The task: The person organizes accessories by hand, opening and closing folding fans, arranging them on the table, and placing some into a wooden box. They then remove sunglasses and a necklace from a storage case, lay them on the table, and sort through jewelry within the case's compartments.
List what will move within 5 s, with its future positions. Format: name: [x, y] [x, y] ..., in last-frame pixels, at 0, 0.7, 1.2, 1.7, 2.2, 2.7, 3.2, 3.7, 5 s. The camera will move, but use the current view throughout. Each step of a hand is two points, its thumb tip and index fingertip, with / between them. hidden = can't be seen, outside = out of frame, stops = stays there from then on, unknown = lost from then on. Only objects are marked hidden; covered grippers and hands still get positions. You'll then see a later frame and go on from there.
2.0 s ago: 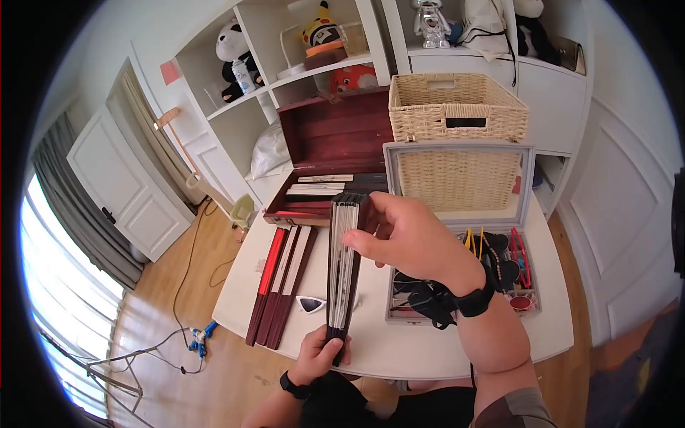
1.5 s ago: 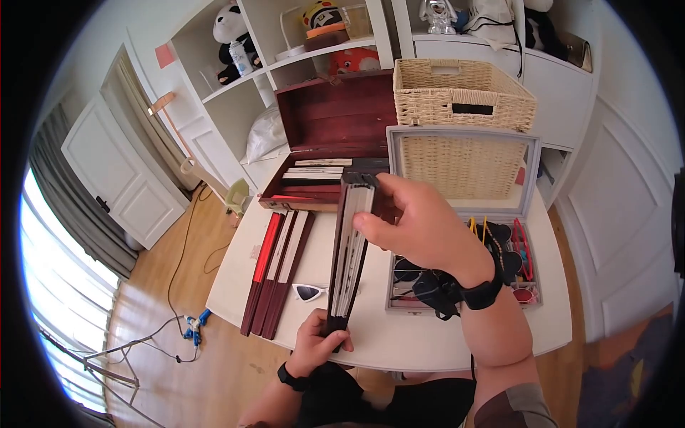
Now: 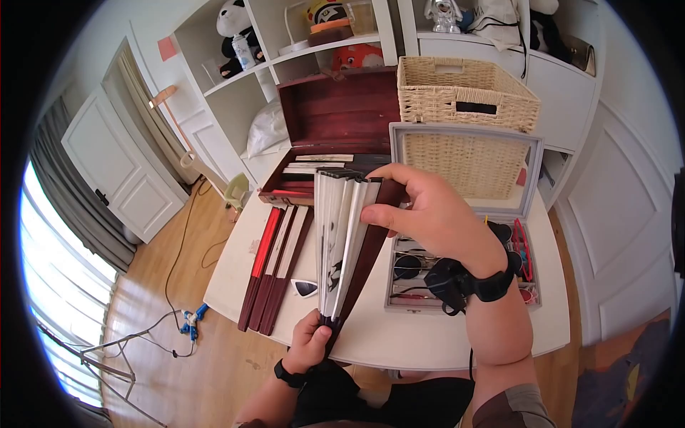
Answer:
white calligraphy folding fan: [342, 251] [332, 246] [331, 245] [352, 255] [353, 257] [349, 253] [346, 253] [344, 251] [360, 327]
left hand: [326, 331]/[331, 323] [308, 325]/[321, 323] [298, 318]/[318, 320] [319, 325]/[330, 326] [322, 327]/[331, 326] [322, 325]/[327, 326] [318, 321]/[326, 322] [315, 319]/[321, 321] [326, 385]/[337, 385]
right hand: [364, 216]/[366, 191] [392, 208]/[385, 173] [404, 198]/[399, 183] [389, 187]/[390, 195] [383, 198]/[396, 196] [401, 199]/[413, 197] [385, 194]/[395, 191] [402, 167]/[411, 159] [354, 403]/[350, 400]

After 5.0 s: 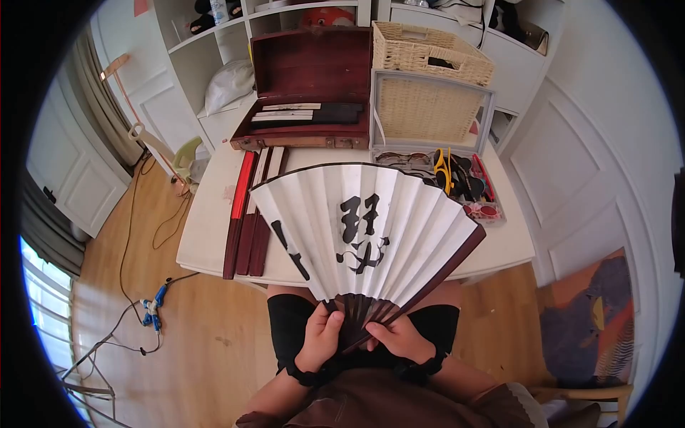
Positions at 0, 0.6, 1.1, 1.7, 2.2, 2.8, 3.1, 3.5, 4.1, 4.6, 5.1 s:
white calligraphy folding fan: [360, 244] [364, 267] [361, 266] [366, 262] [366, 261] [368, 262] [371, 264] [366, 242] [348, 115] [354, 113] [348, 129]
left hand: [336, 313]/[344, 313] [345, 335]/[352, 328] [345, 339]/[350, 331] [345, 333]/[354, 329] [343, 335]/[349, 331] [344, 334]/[351, 325] [347, 334]/[354, 324] [363, 320]/[362, 289] [364, 144]/[361, 135] [360, 145]/[359, 136] [349, 149]/[355, 145]
right hand: [369, 325]/[362, 326] [389, 340]/[380, 341] [396, 341]/[386, 339] [407, 337]/[398, 332] [410, 337]/[400, 331] [409, 336]/[401, 331] [404, 337]/[397, 336] [390, 321]/[376, 306] [369, 176]/[353, 169] [371, 164]/[370, 159] [363, 171]/[370, 167]

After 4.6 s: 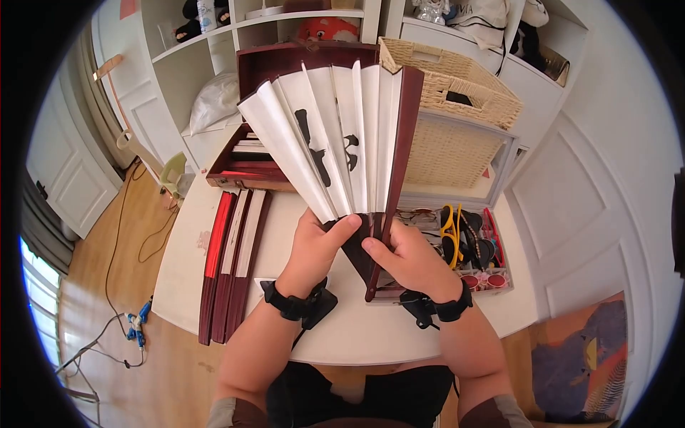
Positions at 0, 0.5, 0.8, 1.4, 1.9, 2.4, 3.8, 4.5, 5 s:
white calligraphy folding fan: [349, 169] [339, 189] [337, 181] [337, 188] [341, 193] [344, 196] [351, 202] stops
left hand: [353, 215]/[353, 198] [340, 217]/[348, 207] [339, 219]/[349, 208] [332, 211]/[348, 204] [331, 211]/[355, 209] [327, 211]/[335, 194] [323, 207]/[332, 188] [329, 212]/[333, 190] [319, 206]/[335, 190]
right hand: [366, 243]/[365, 230] [356, 251]/[365, 239] [357, 251]/[372, 248] [355, 251]/[363, 242] [348, 259]/[357, 243] [352, 252]/[359, 233] [360, 249]/[360, 216] [359, 252]/[360, 219] [354, 257]/[354, 220]

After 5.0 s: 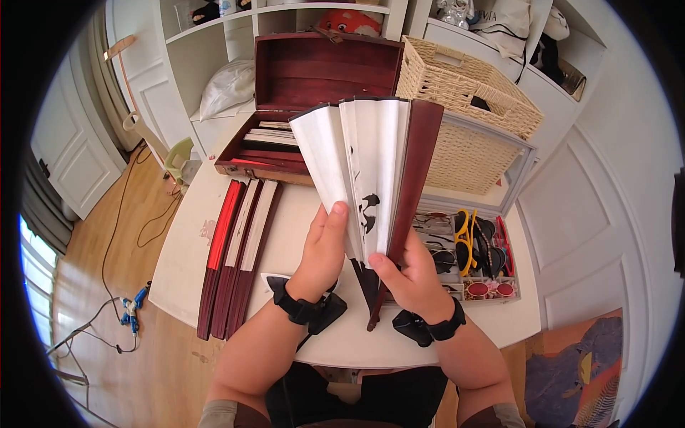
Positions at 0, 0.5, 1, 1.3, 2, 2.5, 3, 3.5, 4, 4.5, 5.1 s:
white calligraphy folding fan: [369, 201] [373, 207] [371, 209] [370, 212] [370, 217] [371, 218] [368, 220] [369, 221] [369, 221] [364, 224] [364, 226]
left hand: [339, 201]/[355, 186] [341, 205]/[355, 187] [344, 208]/[353, 184] [339, 204]/[351, 183] [344, 205]/[364, 187] [355, 216]/[364, 192] [352, 213]/[361, 188] [355, 210]/[365, 190] [355, 212]/[363, 187] [354, 218]/[367, 192] [350, 209]/[369, 199]
right hand: [373, 257]/[375, 219] [380, 254]/[379, 219] [375, 260]/[376, 218] [373, 262]/[375, 218] [370, 257]/[371, 221] [381, 249]/[376, 216] [384, 248]/[372, 227] [392, 239]/[388, 203] [387, 244]/[384, 206] [378, 252]/[373, 222] [377, 251]/[382, 225]

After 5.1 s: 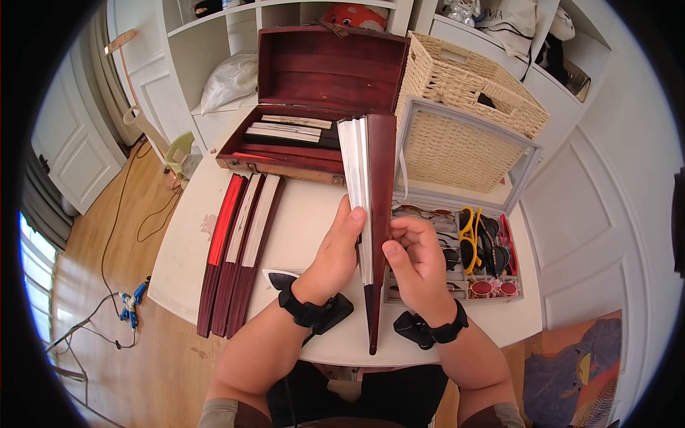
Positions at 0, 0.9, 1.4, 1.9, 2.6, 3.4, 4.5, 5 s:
white calligraphy folding fan: [370, 221] [370, 223] [356, 228] [345, 227] stops
left hand: [356, 205]/[374, 194] [372, 211]/[375, 195] [353, 206]/[378, 215] [334, 189]/[354, 192] [342, 189]/[362, 194] [346, 189]/[363, 194] [342, 193]/[355, 198] [343, 192]/[358, 197]
right hand: [383, 247]/[389, 221] [371, 255]/[382, 247] [362, 269]/[371, 257] [394, 245]/[399, 250] outside/[530, 419] outside/[513, 413] [441, 422]/[432, 400] [455, 407]/[448, 401]

